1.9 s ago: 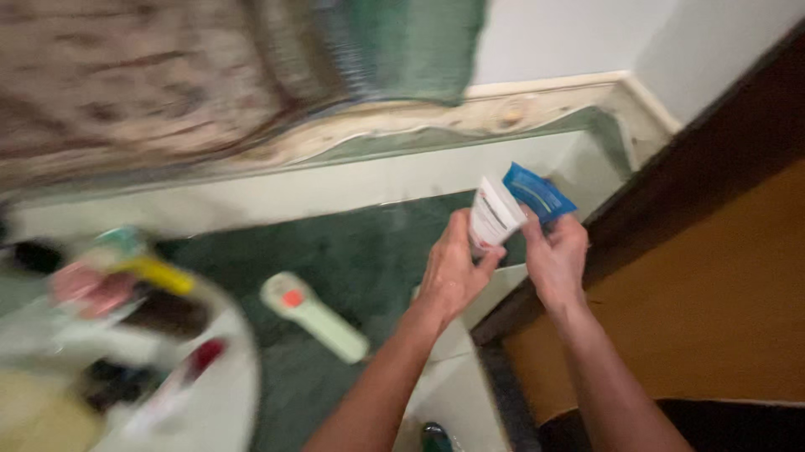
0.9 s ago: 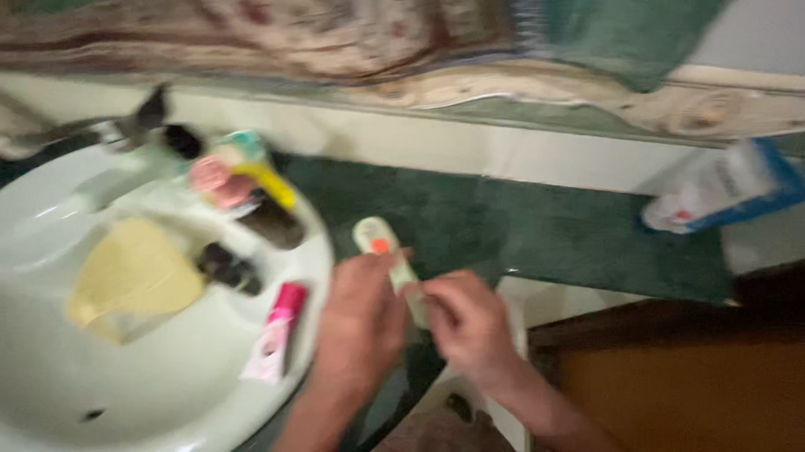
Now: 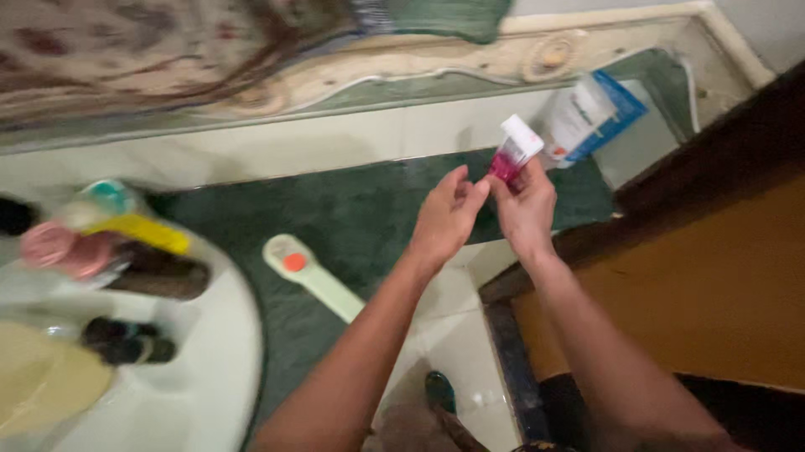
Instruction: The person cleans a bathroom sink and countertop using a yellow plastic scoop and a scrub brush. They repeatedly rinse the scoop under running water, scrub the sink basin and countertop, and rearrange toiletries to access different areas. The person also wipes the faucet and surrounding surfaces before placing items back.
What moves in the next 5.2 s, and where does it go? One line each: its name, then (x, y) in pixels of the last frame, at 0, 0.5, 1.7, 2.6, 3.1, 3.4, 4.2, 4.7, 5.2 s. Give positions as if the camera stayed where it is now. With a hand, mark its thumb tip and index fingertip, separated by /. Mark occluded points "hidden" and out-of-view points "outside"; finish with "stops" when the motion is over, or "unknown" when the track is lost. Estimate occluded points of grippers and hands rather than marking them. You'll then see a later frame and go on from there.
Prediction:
small pink and white tube: (513, 151) (545, 164) (545, 164) (545, 164) (545, 164) (567, 192) (584, 217) stops
dark bottle with pink rose cap: (116, 264) (116, 264) (354, 188) (562, 178) stops
pair of small black bottles: (128, 342) (128, 342) (281, 256) (457, 194) (463, 190) (488, 197) stops
yellow liquid soap pump bottle: (101, 223) (101, 223) (101, 223) (101, 223) (101, 223) (101, 223) (101, 223) (146, 207) (198, 181)
teal soap dish with soap: (108, 198) (108, 198) (108, 198) (108, 198) (108, 198) (108, 198) (108, 198) (121, 188) (139, 197)
left hand: (484, 184)/(462, 167) (513, 220)/(493, 184) (310, 250)/(285, 220) (474, 202)/(431, 162) (468, 215)/(436, 171) (479, 225)/(426, 178) (235, 263)/(172, 248) (130, 197)/(80, 173) (117, 218)/(117, 221)
right hand: (490, 176)/(504, 151) (518, 199)/(542, 172) (330, 216)/(362, 187) (487, 264)/(521, 226) (478, 221)/(486, 206) (573, 227)/(579, 191) (438, 256)/(443, 224) (165, 239)/(177, 172) (212, 212)/(239, 161)

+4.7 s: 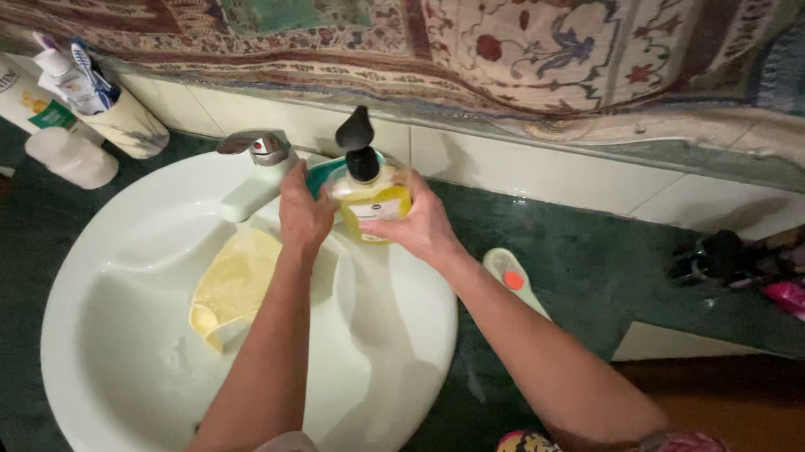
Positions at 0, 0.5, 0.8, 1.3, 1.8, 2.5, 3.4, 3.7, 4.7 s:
yellow liquid soap pump bottle: (370, 198) (420, 186) (595, 230) (601, 252) stops
teal soap dish with soap: (324, 178) (334, 188) (345, 212) (480, 239) (505, 260) stops
pale green scrub brush with orange button: (516, 281) (516, 281) (516, 281) (521, 320) (522, 352) (294, 282) (300, 242) (298, 225) (316, 234)
yellow plastic scoop: (235, 284) (235, 284) (235, 284) (235, 284) (235, 284) (235, 284) (145, 298) (123, 288) (166, 304)
left hand: (326, 187)/(299, 160) (310, 202)/(305, 204) (319, 224)/(305, 211) (439, 231)/(431, 210) (443, 212)/(422, 176) (211, 260)/(154, 223) (85, 314)/(72, 269) (58, 300)/(42, 261) (108, 317)/(98, 286)
right hand: (364, 228)/(385, 175) (410, 214)/(444, 176) (573, 232)/(619, 211) (517, 349)/(523, 299) (517, 374)/(515, 328) (320, 309)/(328, 282) (311, 234)/(325, 194) (332, 245)/(336, 184) (348, 251)/(340, 203)

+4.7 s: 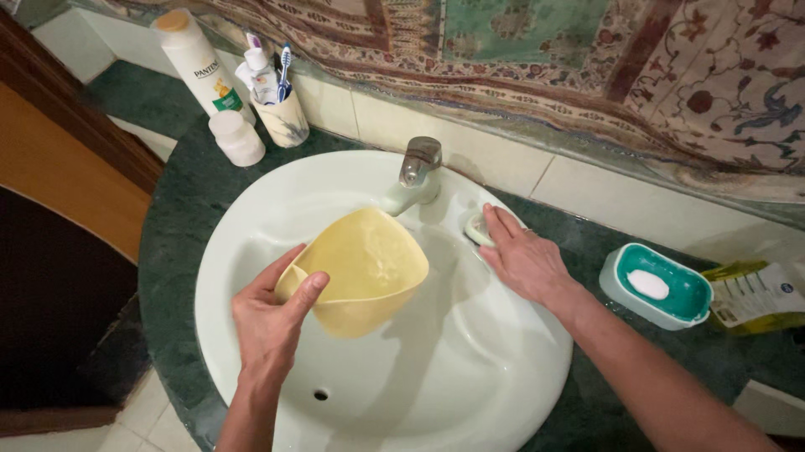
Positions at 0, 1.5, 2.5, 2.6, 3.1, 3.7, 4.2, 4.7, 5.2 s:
pale green scrub brush with orange button: (483, 230) (497, 233) (452, 167) (431, 145) (446, 162) (456, 229) (498, 206) (547, 224) (576, 234)
yellow plastic scoop: (361, 271) (374, 276) (313, 194) (306, 184) (331, 173) (391, 191) (427, 203) (500, 217) (521, 246)
left hand: (323, 274)/(302, 248) (340, 280)/(319, 258) (292, 143)/(241, 127) (292, 130)/(237, 113) (319, 106)/(260, 95) (412, 138)/(341, 109) (449, 156)/(380, 128) (539, 177)/(471, 145) (570, 214)/(493, 174)
right hand: (488, 252)/(487, 207) (482, 243)/(498, 222) (416, 172)/(406, 128) (420, 170)/(413, 123) (443, 173)/(455, 133) (479, 221)/(482, 209) (492, 227)/(480, 200) (515, 231)/(518, 211) (553, 243)/(550, 214)

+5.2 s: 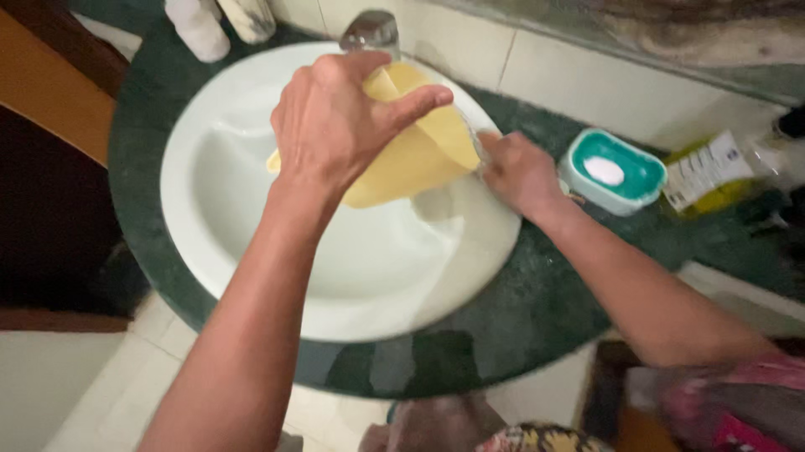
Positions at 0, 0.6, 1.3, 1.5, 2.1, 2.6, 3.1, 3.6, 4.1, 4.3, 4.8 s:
pale green scrub brush with orange button: (509, 161) (464, 258) (513, 213) (503, 201) (434, 163) (452, 198) (485, 290) (470, 289) (519, 289) (425, 296) (248, 300)
yellow plastic scoop: (405, 141) (351, 235) (429, 173) (423, 157) (368, 205) (322, 279) (257, 377) (282, 413) (373, 354) (252, 359) outside
left hand: (440, 101)/(377, 60) (417, 167)/(362, 125) (450, 147)/(387, 115) (448, 134)/(384, 108) (401, 188)/(344, 160) (381, 256)/(326, 216) (359, 306)/(305, 260) (386, 324)/(329, 279) (476, 319)/(430, 288) (402, 313)/(352, 287) (160, 268)/(98, 226)
right hand: (484, 166)/(484, 137) (471, 258)/(463, 227) (508, 245)/(521, 203) (508, 222)/(517, 181) (447, 171)/(426, 151) (459, 225)/(448, 188) (487, 313)/(494, 274) (485, 316)/(487, 277) (529, 318)/(532, 280) (436, 323)/(435, 288) (261, 319)/(263, 282)

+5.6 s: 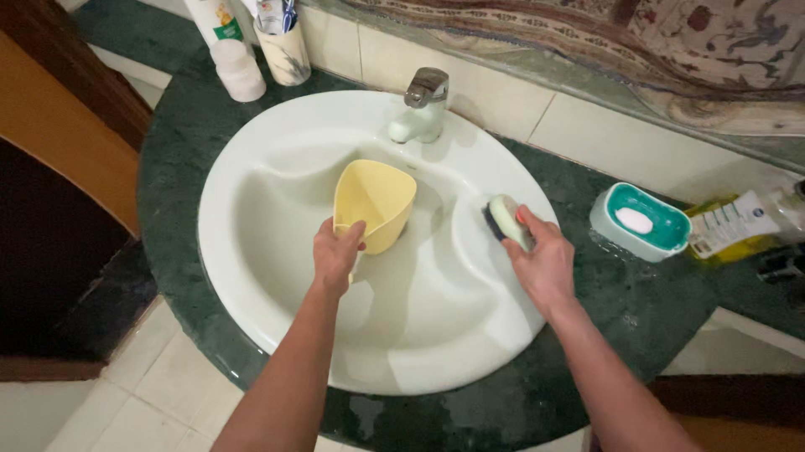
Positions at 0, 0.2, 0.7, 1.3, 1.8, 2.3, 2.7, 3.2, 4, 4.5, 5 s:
pale green scrub brush with orange button: (509, 222) (510, 213) (477, 256) (495, 308) (520, 322) (519, 334) (535, 323) (568, 300) (612, 318) (641, 329) (641, 329)
yellow plastic scoop: (374, 205) (394, 202) (410, 223) (410, 223) (410, 223) (410, 223) (410, 223) (410, 223) (393, 213) (386, 217) (393, 209)
chrome faucet lever: (426, 87) (426, 87) (426, 87) (426, 87) (426, 87) (426, 87) (426, 87) (426, 87) (431, 104) (421, 86) (421, 86)
left hand: (364, 226)/(352, 219) (375, 218)/(344, 209) (463, 227)/(465, 222) (476, 258)/(481, 249) (526, 290)/(513, 265) (524, 289)/(522, 274) (545, 275)/(542, 260) (574, 280)/(544, 247) (385, 215)/(373, 182) (382, 222)/(383, 189) (383, 219)/(378, 194)
right hand: (507, 247)/(523, 210) (512, 231)/(522, 198) (487, 269)/(488, 241) (498, 289)/(497, 279) (527, 305)/(531, 300) (527, 304)/(533, 300) (551, 290)/(548, 280) (571, 309)/(588, 276) (453, 134)/(436, 85) (466, 140)/(468, 130) (430, 251)/(411, 225)

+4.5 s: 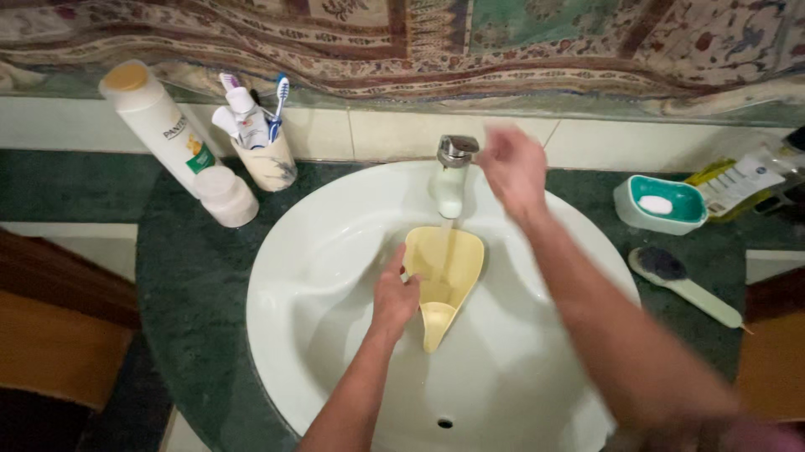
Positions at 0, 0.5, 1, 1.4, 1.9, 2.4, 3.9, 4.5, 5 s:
yellow plastic scoop: (443, 274) (448, 263) (445, 263) (467, 270) (534, 168) (551, 143) (471, 259) (489, 264) (561, 135)
left hand: (419, 276)/(403, 243) (421, 273)/(398, 249) (415, 256)/(414, 252) (424, 225)/(409, 202) (481, 146)/(482, 123) (454, 145)/(477, 128) (462, 197)/(430, 164) (438, 198)/(434, 176) (468, 119)/(473, 131)
right hand: (479, 170)/(477, 160) (481, 286)/(450, 268) (445, 303)/(453, 282) (475, 304)/(484, 283) (545, 165)/(526, 138) (562, 143)/(542, 113) (495, 318)/(498, 295) (528, 321)/(524, 293) (527, 148)/(524, 132)

